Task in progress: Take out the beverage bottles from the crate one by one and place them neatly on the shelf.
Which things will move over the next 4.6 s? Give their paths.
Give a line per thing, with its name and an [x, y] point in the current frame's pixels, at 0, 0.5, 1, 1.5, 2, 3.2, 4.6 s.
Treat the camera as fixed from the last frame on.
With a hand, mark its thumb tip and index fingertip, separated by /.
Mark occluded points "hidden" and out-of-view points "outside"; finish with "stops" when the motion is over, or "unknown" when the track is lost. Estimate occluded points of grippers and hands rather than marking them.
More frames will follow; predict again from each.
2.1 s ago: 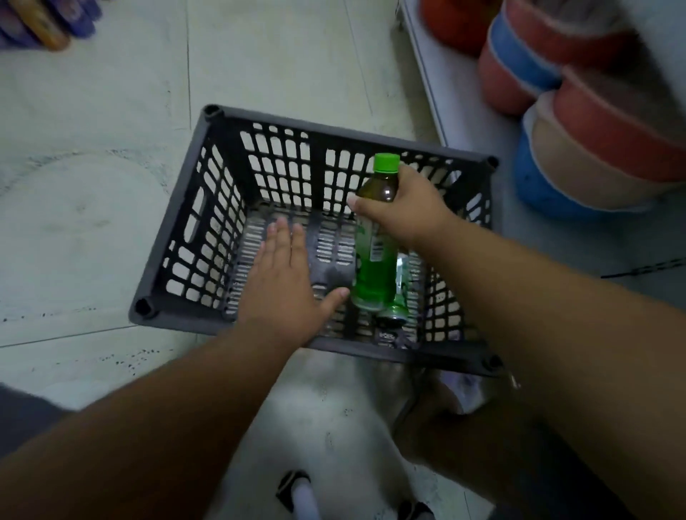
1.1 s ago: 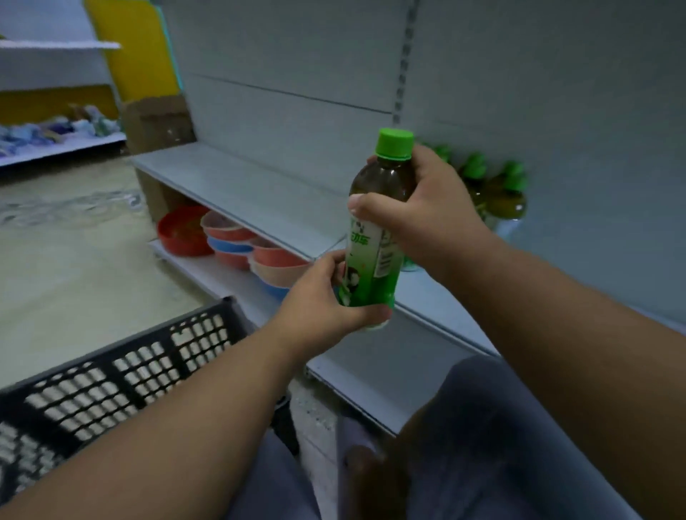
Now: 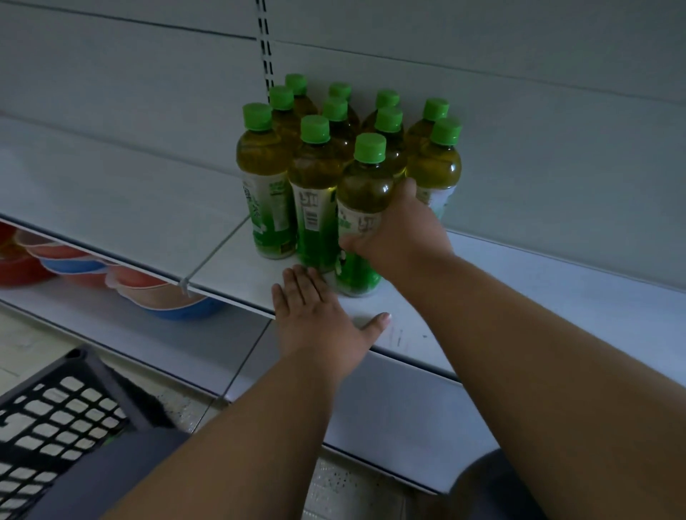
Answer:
green tea bottle: [126, 491] [126, 491] [126, 491] [126, 491] [104, 497] outside [420, 231]
left hand: [385, 310]/[304, 262] [367, 317]/[297, 266] outside outside outside outside [424, 324]/[370, 281]
right hand: [342, 241]/[387, 195] [344, 269]/[385, 240] outside/[2, 398] outside [79, 506]/[104, 460] outside [389, 207]/[438, 179]

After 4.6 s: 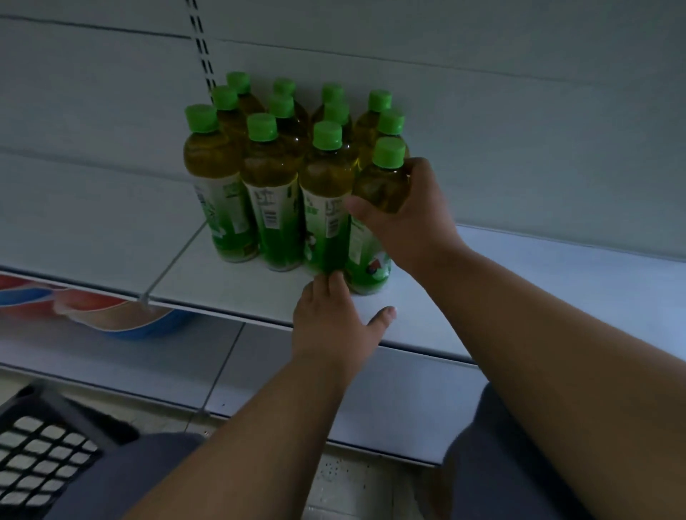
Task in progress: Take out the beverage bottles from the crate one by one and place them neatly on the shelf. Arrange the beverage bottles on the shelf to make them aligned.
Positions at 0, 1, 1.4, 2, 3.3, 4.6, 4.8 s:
green tea bottle: [376, 218] [380, 237] stops
green tea bottle: [232, 127] [232, 127] [227, 129] [221, 132] [186, 123] [223, 116] [221, 114]
left hand: [390, 305]/[336, 271] [237, 272]/[191, 231] [226, 253]/[207, 197] [231, 263]/[224, 206] [235, 261]/[228, 208] stops
right hand: [344, 197]/[387, 167] [148, 198]/[155, 163] [158, 70]/[158, 67] [223, 113]/[225, 91] [188, 141]/[195, 119] [209, 107]/[221, 91] [207, 105]/[224, 84]

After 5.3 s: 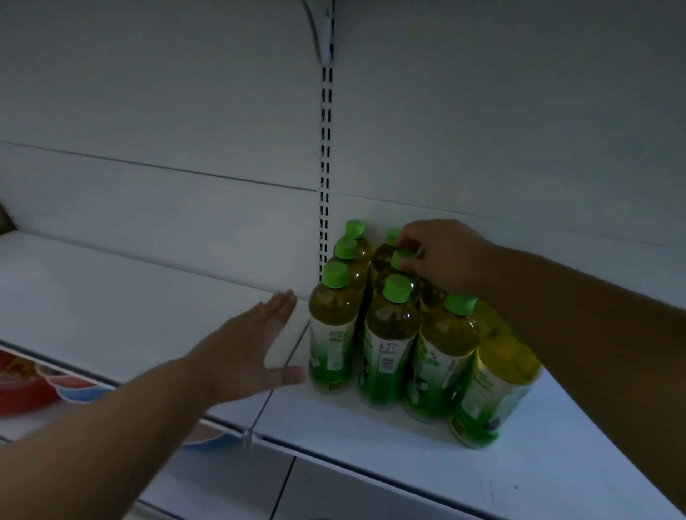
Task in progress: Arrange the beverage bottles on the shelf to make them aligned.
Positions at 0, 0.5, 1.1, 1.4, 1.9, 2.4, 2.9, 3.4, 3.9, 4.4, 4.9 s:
green tea bottle: [432, 295] [432, 295] [432, 295] [432, 295] [437, 293] [441, 290] [445, 288] [436, 285] [443, 284] stops
left hand: [306, 376]/[292, 289] [387, 320]/[373, 226] [386, 323]/[375, 230] [391, 324]/[377, 232] [399, 309]/[372, 228] [397, 311]/[374, 231] [439, 300]/[416, 236] [431, 310]/[413, 235] [435, 312]/[412, 234] [438, 281]/[413, 233] [443, 289]/[416, 232]
right hand: [397, 260]/[395, 242] [393, 269]/[393, 245] [382, 270]/[391, 248] [388, 261]/[385, 245] [387, 302]/[389, 282] [392, 305]/[382, 266] [443, 280]/[433, 258] [428, 281]/[431, 259] [445, 268]/[450, 265] [442, 318]/[447, 294] [455, 302]/[459, 270]

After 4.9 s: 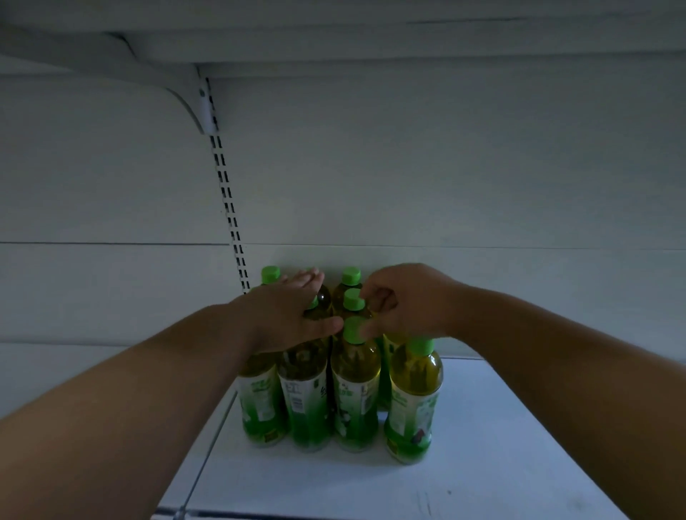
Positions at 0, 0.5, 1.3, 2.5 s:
left hand: [342, 323]/[323, 270] [391, 285]/[363, 265] [393, 288]/[364, 265] [385, 279]/[360, 255]
right hand: [357, 331]/[361, 300] [399, 317]/[399, 295] [419, 289]/[428, 295] [400, 351]/[415, 313]

